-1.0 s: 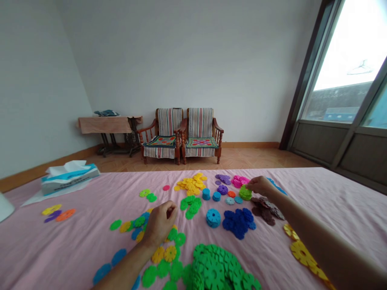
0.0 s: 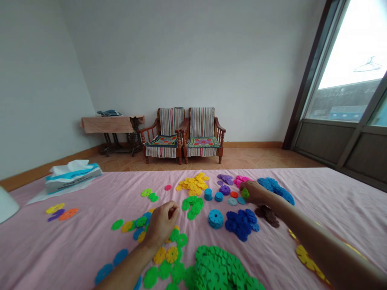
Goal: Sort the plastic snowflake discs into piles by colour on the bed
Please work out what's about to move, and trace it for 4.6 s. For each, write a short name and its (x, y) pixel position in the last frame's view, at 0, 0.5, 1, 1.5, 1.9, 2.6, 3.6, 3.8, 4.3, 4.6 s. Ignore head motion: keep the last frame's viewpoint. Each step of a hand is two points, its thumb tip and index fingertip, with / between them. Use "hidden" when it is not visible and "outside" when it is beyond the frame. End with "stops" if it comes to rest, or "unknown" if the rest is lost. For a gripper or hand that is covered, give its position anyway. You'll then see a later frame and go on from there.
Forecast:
green snowflake disc: hidden hidden hidden hidden hidden (163, 218) (168, 218) (169, 215) (183, 202) (185, 205)
left hand: (178, 211)/(178, 216) (179, 210)/(179, 216) (179, 211)/(179, 216) (178, 209)/(179, 215) (169, 206)/(174, 206) (152, 262)/(157, 226) (162, 223)/(171, 220) (163, 219)/(168, 225) (178, 204)/(181, 208) (166, 217)/(170, 216)
right hand: (240, 195)/(239, 190) (239, 192)/(239, 188) (249, 187)/(249, 185) (249, 184)/(249, 186) (246, 220)/(240, 222) (248, 226)/(241, 225) (247, 229)/(239, 227) stops

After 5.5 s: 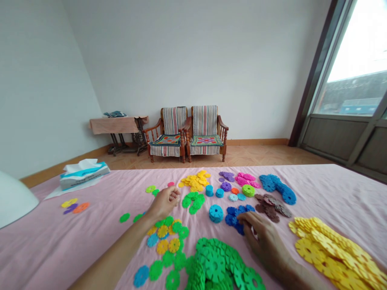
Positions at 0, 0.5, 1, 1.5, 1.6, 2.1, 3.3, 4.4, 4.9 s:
lime green snowflake disc: (151, 189) (152, 188) (158, 201) (203, 216) (211, 220) (207, 222) (248, 187) (246, 190) (247, 190)
green snowflake disc: (156, 193) (156, 193) (164, 202) (160, 201) stops
left hand: (178, 200)/(181, 198) (151, 192)/(157, 187) (161, 202)/(164, 201) (200, 209)/(203, 204) (206, 215)/(209, 206) (204, 217)/(203, 207) (181, 199)/(182, 198) stops
right hand: (246, 225)/(238, 223) (247, 225)/(238, 224) (246, 225)/(237, 223) (239, 226)/(234, 226) (238, 227)/(234, 228) (221, 228)/(212, 215) (246, 191)/(249, 185) (250, 199)/(240, 188) (240, 180)/(241, 180)

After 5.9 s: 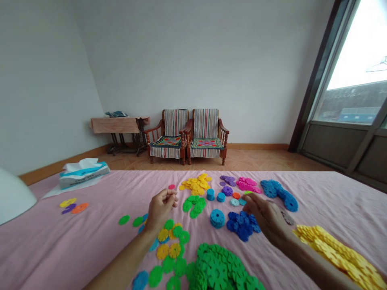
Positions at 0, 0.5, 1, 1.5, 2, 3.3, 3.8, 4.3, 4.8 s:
green snowflake disc: hidden (177, 232) (177, 232) (177, 232) (177, 232) (177, 232) (178, 229) (179, 212) (185, 207)
left hand: (176, 196)/(178, 195) (157, 200)/(160, 197) (157, 208)/(160, 205) (160, 207)/(159, 202) (177, 200)/(178, 197) (174, 214)/(175, 213) (173, 238)/(181, 230) (180, 217)/(182, 216) (170, 216)/(174, 213)
right hand: (247, 199)/(245, 208) (249, 231)/(247, 248) (245, 235)/(247, 251) (244, 237)/(242, 248) (244, 237)/(243, 248) (243, 237)/(241, 247) stops

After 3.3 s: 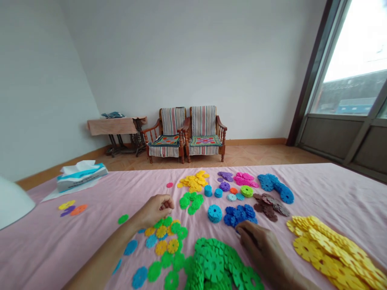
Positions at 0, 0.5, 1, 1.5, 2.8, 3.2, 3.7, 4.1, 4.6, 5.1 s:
green snowflake disc: (175, 228) (176, 226) (178, 209) (183, 204) hidden hidden hidden hidden hidden hidden
left hand: (172, 211)/(173, 211) (172, 234)/(179, 226) (178, 214)/(180, 213) (168, 213)/(172, 211) (167, 225)/(172, 220) (159, 226)/(165, 222) (160, 225)/(164, 222) (163, 221)/(169, 220) (175, 221)/(180, 217) (175, 224)/(178, 221)

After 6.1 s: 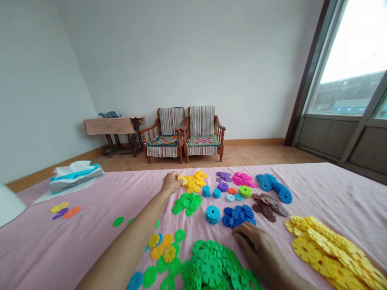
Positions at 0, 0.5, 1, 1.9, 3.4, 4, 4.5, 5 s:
green snowflake disc: (180, 235) (180, 235) (180, 235) (184, 205) (184, 207) hidden hidden hidden
green snowflake disc: (175, 248) (175, 248) (175, 248) (175, 248) (175, 248) (168, 256) (177, 219) (175, 210)
left hand: (185, 178)/(183, 177) (179, 210)/(179, 209) (177, 242)/(179, 232) (179, 216)/(181, 216) (161, 255)/(172, 248) (159, 271)/(174, 255) (177, 221)/(179, 222) (173, 244)/(176, 240)

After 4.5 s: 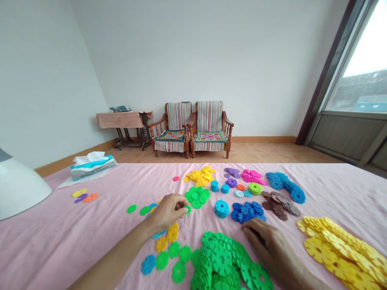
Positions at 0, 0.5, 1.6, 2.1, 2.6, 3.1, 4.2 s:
green snowflake disc: (187, 209) (185, 202) hidden hidden hidden hidden hidden
green snowflake disc: (185, 254) (185, 254) (193, 193) (195, 194) hidden hidden hidden
green snowflake disc: (174, 249) (174, 249) (174, 249) (174, 249) (171, 248) (173, 261) (196, 196)
green snowflake disc: (178, 272) (178, 272) (178, 272) (178, 272) (178, 272) (178, 272) (196, 201)
left hand: (187, 212)/(188, 213) (184, 232)/(186, 230) (195, 194)/(191, 190) (180, 221)/(183, 220) (165, 260)/(174, 249) (171, 272)/(182, 258) (195, 198)/(194, 195)

